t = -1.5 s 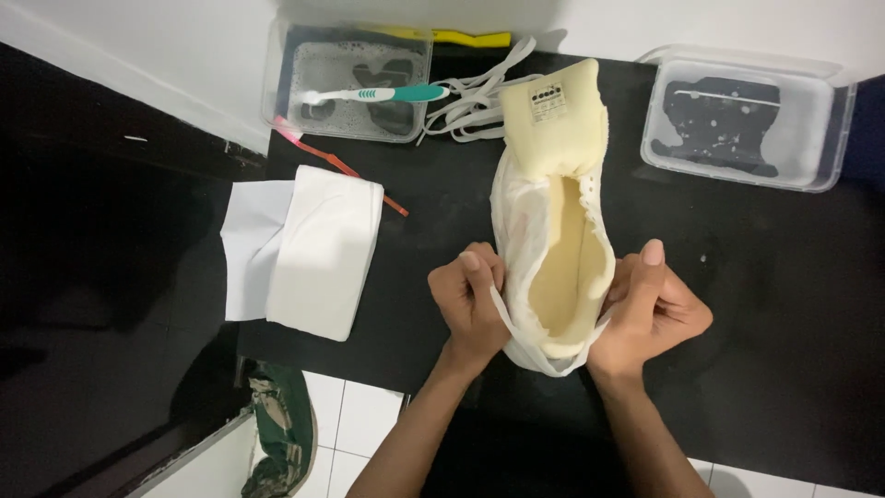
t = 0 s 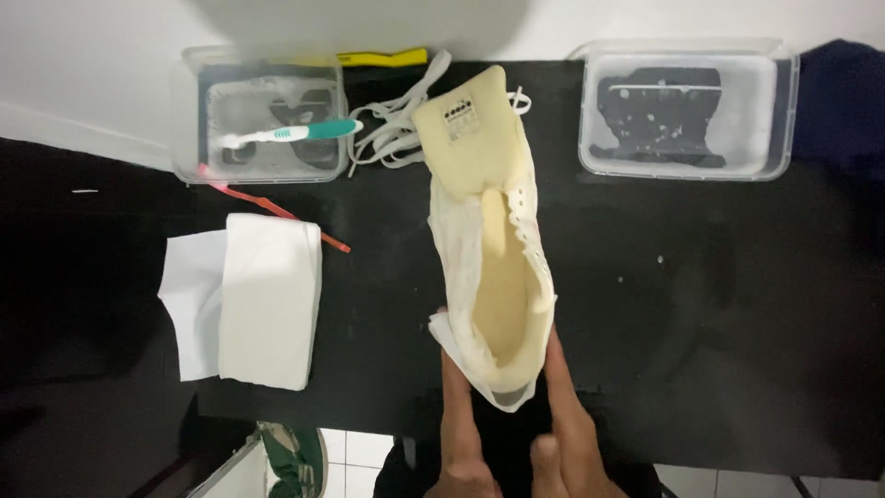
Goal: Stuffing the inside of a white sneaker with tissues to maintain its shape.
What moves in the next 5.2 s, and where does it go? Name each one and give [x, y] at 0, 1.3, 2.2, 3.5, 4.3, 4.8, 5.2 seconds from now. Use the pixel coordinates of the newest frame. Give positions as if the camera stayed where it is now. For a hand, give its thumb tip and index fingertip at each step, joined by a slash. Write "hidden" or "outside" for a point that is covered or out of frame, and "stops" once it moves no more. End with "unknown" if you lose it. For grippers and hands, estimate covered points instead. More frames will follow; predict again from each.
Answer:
white tissue sheet: [503, 401] [516, 386] [510, 373] [511, 386] [514, 382] [519, 382] [523, 384]
right hand: [541, 420]/[551, 321] [558, 360]/[534, 334] [517, 369]/[525, 353] [531, 417]/[534, 406] [520, 379]/[523, 355] [530, 379]/[537, 359] [559, 371]/[562, 350]

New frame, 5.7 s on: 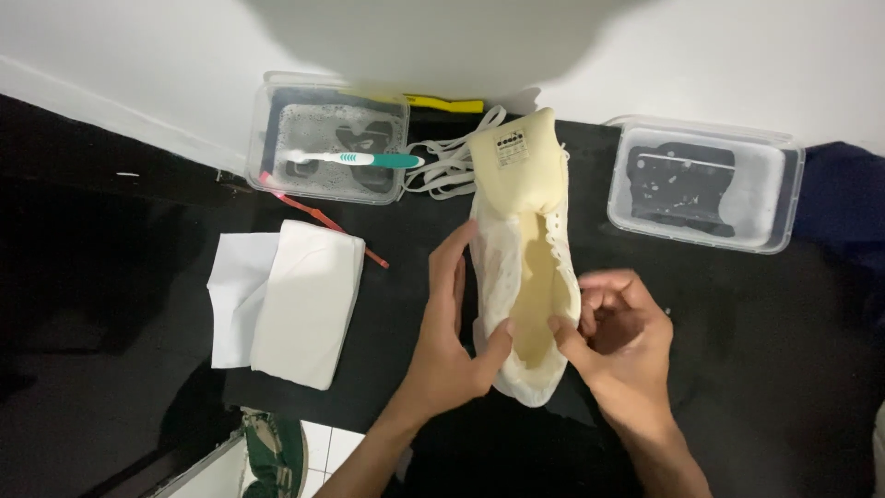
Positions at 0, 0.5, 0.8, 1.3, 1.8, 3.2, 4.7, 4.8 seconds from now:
left hand: [506, 320]/[474, 228] [510, 327]/[493, 213] [504, 342]/[495, 215] [472, 372]/[430, 280] [511, 419]/[478, 322] [506, 472]/[483, 355] outside/[510, 391] outside/[528, 387]
right hand: [554, 313]/[573, 289] [549, 320]/[573, 244] [550, 337]/[577, 247] [607, 369]/[628, 302] [577, 445]/[557, 346] [577, 447]/[575, 349] [569, 439]/[576, 380] [530, 449]/[565, 374]

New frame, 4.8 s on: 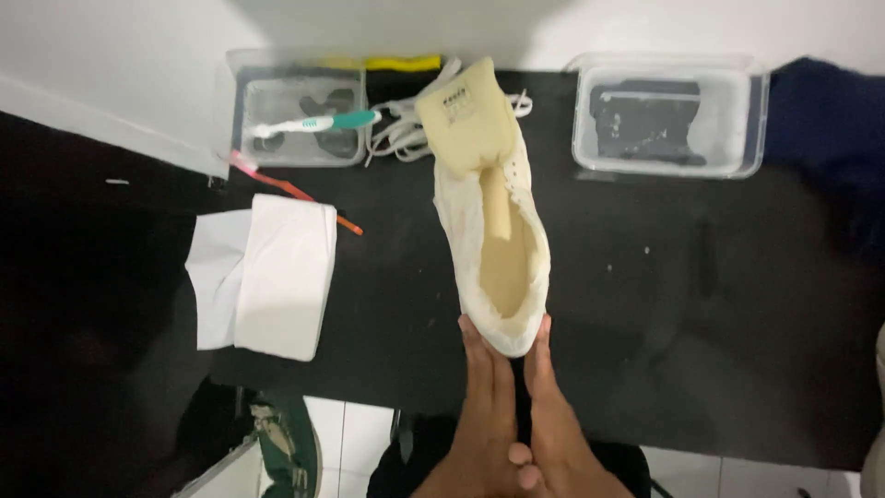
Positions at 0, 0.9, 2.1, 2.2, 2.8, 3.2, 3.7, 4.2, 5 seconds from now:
white sneaker with cream tongue: [489, 212] [489, 212] [489, 212] [489, 212] [483, 201] [482, 195] [497, 199] [491, 205] [496, 209]
left hand: [523, 464]/[500, 330] [496, 346]/[440, 226] [424, 316]/[430, 216] [438, 308]/[443, 215] [434, 274]/[440, 178] [389, 303]/[417, 197] [446, 309]/[449, 219] [492, 304]/[446, 219] [430, 306]/[433, 228]
right hand: [507, 392]/[544, 323] [504, 344]/[534, 325] [579, 307]/[585, 227] [568, 299]/[562, 224] [553, 259]/[545, 175] [583, 284]/[567, 206] [549, 318]/[533, 229] [513, 313]/[530, 244] [483, 332]/[499, 300]

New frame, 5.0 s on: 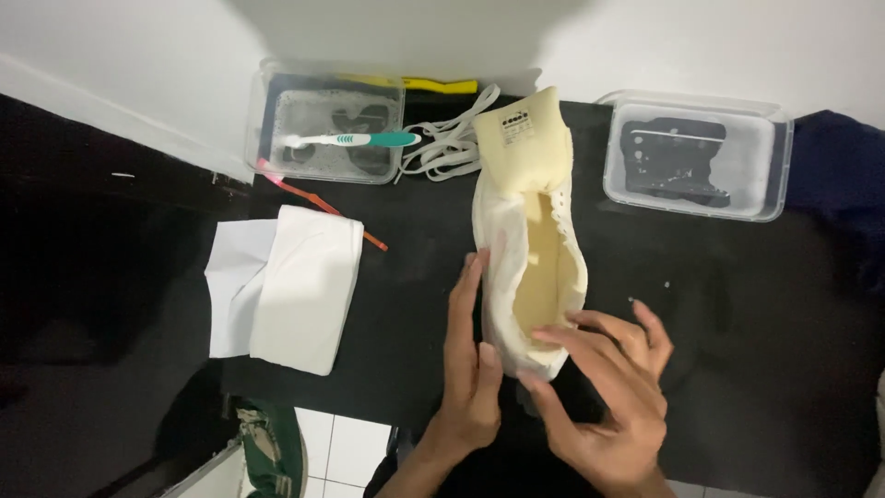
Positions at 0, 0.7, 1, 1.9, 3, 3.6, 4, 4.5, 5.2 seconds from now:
white tissue sheet: [236, 286] [236, 286] [236, 286] [236, 286] [174, 279] [270, 312] [246, 369] [480, 369] [758, 257]
left hand: [483, 346]/[479, 262] [500, 367]/[523, 370] [509, 371]/[523, 369] [453, 325]/[458, 312] [158, 321]/[175, 307] [250, 359]/[247, 355] [219, 448]/[236, 426] [382, 438]/[385, 303] [694, 232]/[736, 189]
right hand: [526, 370]/[542, 338] [554, 379]/[556, 375] [534, 383]/[535, 383] [538, 390]/[538, 399] [286, 354]/[285, 316] [374, 323]/[376, 295] [364, 362]/[371, 294] [554, 368]/[551, 353] [821, 309]/[840, 258]

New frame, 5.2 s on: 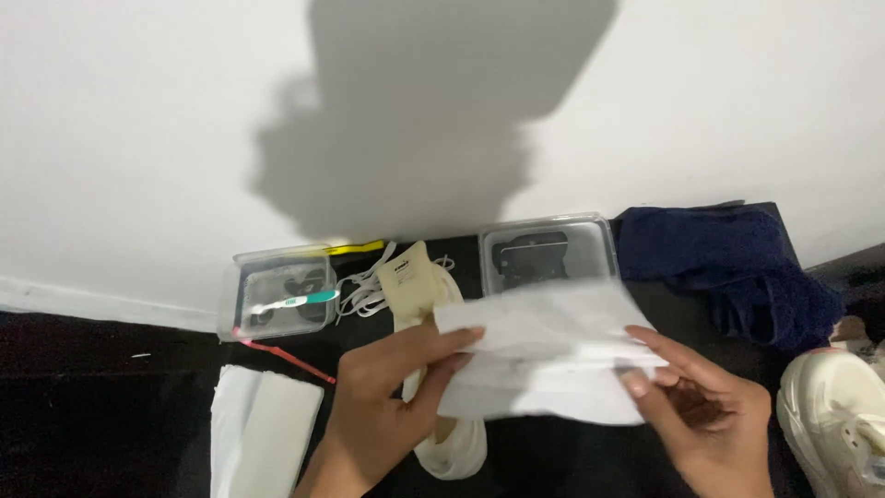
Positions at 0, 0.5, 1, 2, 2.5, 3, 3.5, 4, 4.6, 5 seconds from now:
white tissue sheet: [546, 353] [542, 292] [517, 266] [602, 241] [578, 250] [538, 269] [561, 250] [561, 252] [555, 244] [553, 257]
left hand: [458, 355]/[468, 324] [465, 251]/[469, 247] [485, 252]/[485, 245] [577, 259]/[563, 251] [534, 250]/[545, 229] [557, 245]/[602, 227] [545, 268]/[565, 205] [568, 270]/[577, 185] [560, 258]/[559, 222] [541, 241]/[528, 241]
right hand: [625, 379]/[629, 336] [622, 285]/[627, 279] [553, 255]/[559, 249] [634, 201]/[627, 196] [640, 255]/[644, 206] [546, 273]/[577, 186] [558, 248]/[559, 231] [559, 240]/[559, 234] [573, 226]/[572, 213] [579, 229]/[590, 221]

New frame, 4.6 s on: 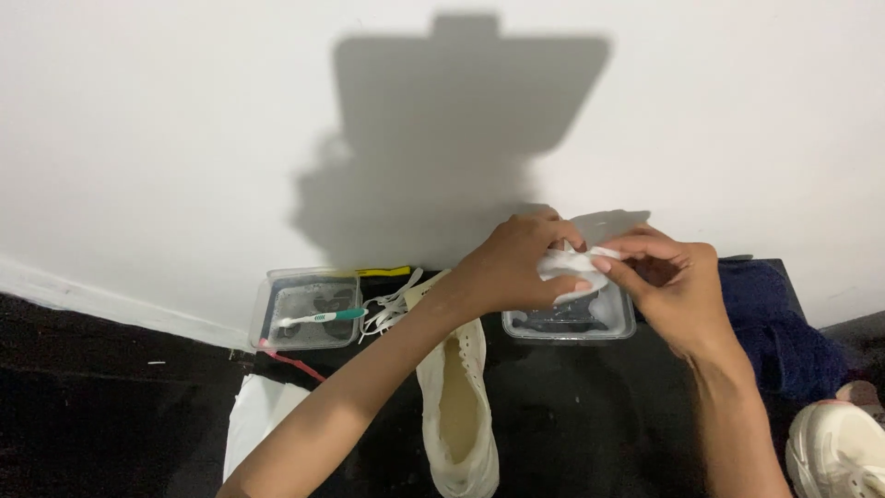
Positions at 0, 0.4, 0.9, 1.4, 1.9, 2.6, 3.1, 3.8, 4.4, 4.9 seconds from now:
white sneaker with cream tongue: [455, 382] [455, 382] [455, 382] [455, 382] [455, 382] [455, 382] [443, 317] [478, 448] [506, 427] [509, 435]
white tissue sheet: [581, 274] [580, 285] [576, 282] [564, 301] [579, 315] [581, 322] [518, 388] outside [412, 486] outside
left hand: [584, 288]/[583, 257] [568, 271]/[557, 270] [560, 278]/[560, 276] [558, 292]/[556, 290] [555, 303]/[548, 302] [594, 357]/[577, 318] [551, 418]/[531, 394] outside outside/[397, 495] outside
right hand: [596, 261]/[597, 249] [602, 264]/[613, 257] [603, 269]/[618, 256] [599, 277]/[612, 271] [603, 290]/[614, 282] [626, 301]/[643, 283] [537, 377]/[527, 335] [493, 469]/[483, 492] [509, 471]/[505, 444] outside

